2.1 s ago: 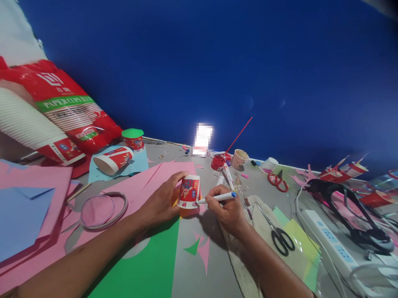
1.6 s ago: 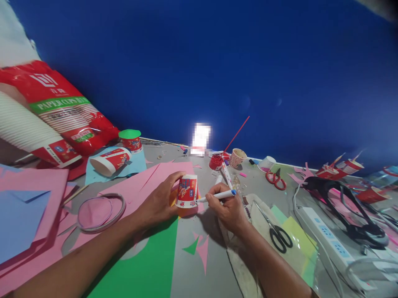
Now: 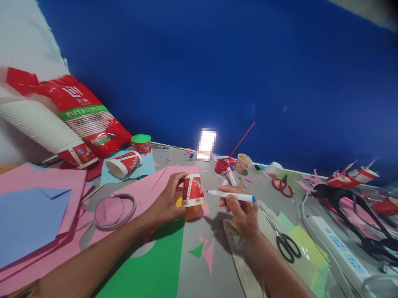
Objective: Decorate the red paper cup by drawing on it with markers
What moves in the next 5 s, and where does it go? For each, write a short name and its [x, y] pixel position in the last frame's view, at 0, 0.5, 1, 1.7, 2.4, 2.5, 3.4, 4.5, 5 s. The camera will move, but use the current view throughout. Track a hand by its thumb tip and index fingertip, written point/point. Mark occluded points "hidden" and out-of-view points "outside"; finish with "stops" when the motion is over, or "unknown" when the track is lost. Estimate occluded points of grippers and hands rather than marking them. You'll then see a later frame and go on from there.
red paper cup: [193, 190] [194, 193] [195, 195] [194, 195] [196, 193] [196, 195] [196, 198] stops
white marker with blue end: [231, 195] [224, 202] [221, 202] [221, 201] [223, 200] [223, 201] [222, 202] stops
left hand: [195, 207]/[190, 178] [200, 210]/[192, 179] [199, 211]/[192, 180] [200, 213]/[193, 181] [202, 212]/[195, 180] [203, 212]/[195, 180] [201, 212]/[196, 182] [201, 212]/[198, 184] [201, 214]/[198, 184]
right hand: [225, 195]/[217, 191] [214, 201]/[212, 206] [213, 202]/[211, 208] [214, 201]/[212, 207] [216, 200]/[214, 207] [215, 200]/[214, 207] [213, 202]/[212, 207] stops

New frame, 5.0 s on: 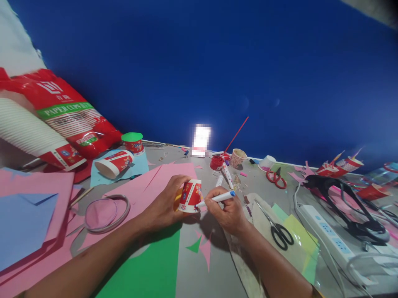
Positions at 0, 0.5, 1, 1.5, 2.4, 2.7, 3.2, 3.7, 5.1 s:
red paper cup: [191, 196] [191, 196] [191, 196] [191, 195] [191, 195] [191, 195] [192, 187] [194, 194] [191, 196]
white marker with blue end: [216, 199] [214, 201] [215, 202] [215, 202] [217, 198] [216, 199] [223, 189] [211, 189] [217, 203]
left hand: [196, 210]/[193, 182] [197, 212]/[192, 181] [197, 213]/[192, 181] [196, 212]/[192, 181] [197, 210]/[192, 179] [197, 210]/[192, 180] [192, 206]/[188, 175] [190, 216]/[192, 177] [196, 216]/[193, 181]
right hand: [207, 200]/[206, 204] [206, 201]/[205, 206] [207, 201]/[206, 207] [206, 202]/[205, 208] [208, 198]/[206, 203] [207, 199]/[206, 203] [208, 196]/[212, 176] [197, 219]/[202, 177] [206, 203]/[207, 210]

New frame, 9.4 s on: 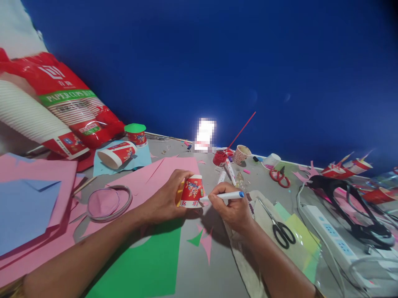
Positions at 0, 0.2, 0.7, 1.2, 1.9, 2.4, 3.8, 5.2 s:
white marker with blue end: [222, 197] [223, 196] [224, 194] [230, 187] [224, 194] stops
left hand: [197, 210]/[196, 177] [199, 209]/[194, 175] [199, 207]/[196, 173] [200, 207]/[195, 177] [196, 202]/[191, 170] [197, 203]/[192, 171] [199, 203]/[193, 171] [199, 205]/[196, 173]
right hand: [210, 194]/[211, 203] [212, 194]/[213, 202] [212, 193]/[213, 200] [219, 184]/[214, 181] [214, 193]/[213, 198] stops

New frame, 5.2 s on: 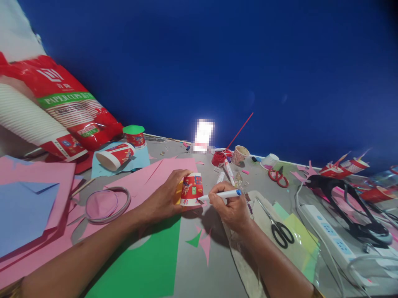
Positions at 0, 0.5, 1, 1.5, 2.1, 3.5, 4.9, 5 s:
white marker with blue end: [220, 195] [222, 194] [224, 194] [221, 195] [221, 183] [213, 206] [226, 192] [228, 190]
left hand: [198, 206]/[194, 174] [197, 205]/[193, 173] [197, 204]/[193, 173] [197, 205]/[192, 173] [197, 206]/[192, 171] [195, 215]/[196, 180] [190, 201]/[189, 168] [189, 200]/[188, 168]
right hand: [211, 193]/[210, 201] [212, 192]/[212, 200] [215, 191]/[214, 199] [212, 193]/[211, 201] [204, 199]/[211, 172] [203, 205]/[200, 209] [217, 190]/[215, 194] [218, 188]/[215, 191]

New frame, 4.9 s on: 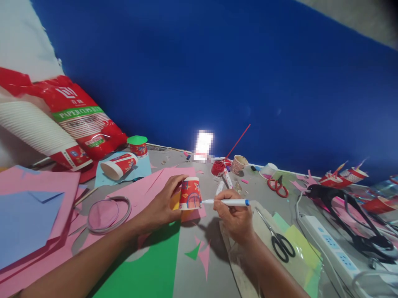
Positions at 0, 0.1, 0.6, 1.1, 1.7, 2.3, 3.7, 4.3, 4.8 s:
red paper cup: [190, 194] [191, 193] [195, 198] [196, 205] [188, 191] [187, 189] [186, 183] [183, 181] [187, 190]
white marker with blue end: [225, 202] [227, 200] [216, 191] [209, 197] [234, 187] [233, 187] [213, 189] [206, 195] [205, 195]
left hand: [190, 211]/[189, 178] [189, 209]/[188, 177] [192, 217]/[192, 181] [191, 223]/[194, 184] [183, 210]/[185, 176] [183, 195]/[181, 176] [188, 200]/[178, 172] [184, 197]/[173, 171] [181, 200]/[181, 177]
right hand: [216, 200]/[214, 204] [217, 198]/[215, 200] [201, 215]/[208, 180] [195, 227]/[201, 184] [232, 180]/[221, 183] [227, 180]/[224, 187] [209, 197]/[207, 182] [204, 208]/[199, 196] [205, 203]/[202, 200]

